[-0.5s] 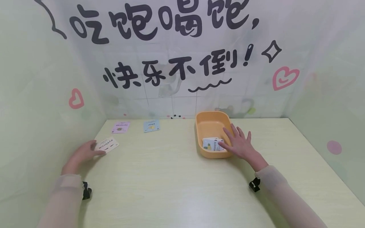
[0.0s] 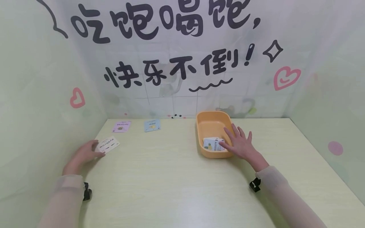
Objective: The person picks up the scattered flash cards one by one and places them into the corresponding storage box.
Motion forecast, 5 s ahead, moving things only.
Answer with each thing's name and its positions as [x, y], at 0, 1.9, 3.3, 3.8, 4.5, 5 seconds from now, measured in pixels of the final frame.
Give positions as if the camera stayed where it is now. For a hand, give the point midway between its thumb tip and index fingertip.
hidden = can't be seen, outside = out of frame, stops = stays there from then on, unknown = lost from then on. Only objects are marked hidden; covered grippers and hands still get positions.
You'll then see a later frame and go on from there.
white eyebrow flash card: [108, 145] [148, 125] [191, 131] [200, 133] [204, 139] [212, 144]
left hand: [96, 147] [134, 127] [178, 130] [188, 132] [193, 136] [193, 136]

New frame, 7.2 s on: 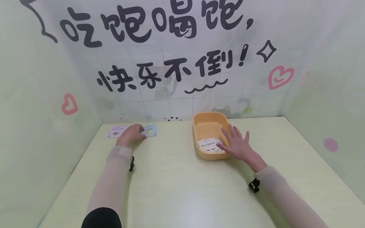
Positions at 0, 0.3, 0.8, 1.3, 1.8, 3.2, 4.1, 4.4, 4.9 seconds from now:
blue pear flash card: [149, 131] [150, 133] [151, 133] [158, 125] [170, 122] [199, 137] [198, 143] stops
left hand: [140, 133] [142, 134] [142, 135] [149, 127] [161, 124] [190, 138] [155, 125] [128, 134] [118, 139]

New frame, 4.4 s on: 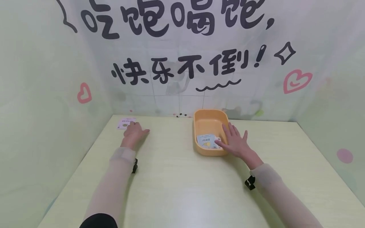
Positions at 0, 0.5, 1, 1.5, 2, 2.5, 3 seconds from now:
purple flash card: [127, 124] [128, 125] [132, 129] [133, 131] [134, 131] [134, 131] [142, 126]
left hand: [138, 128] [128, 132] [123, 133] [123, 134] [124, 134] [124, 134] [133, 128]

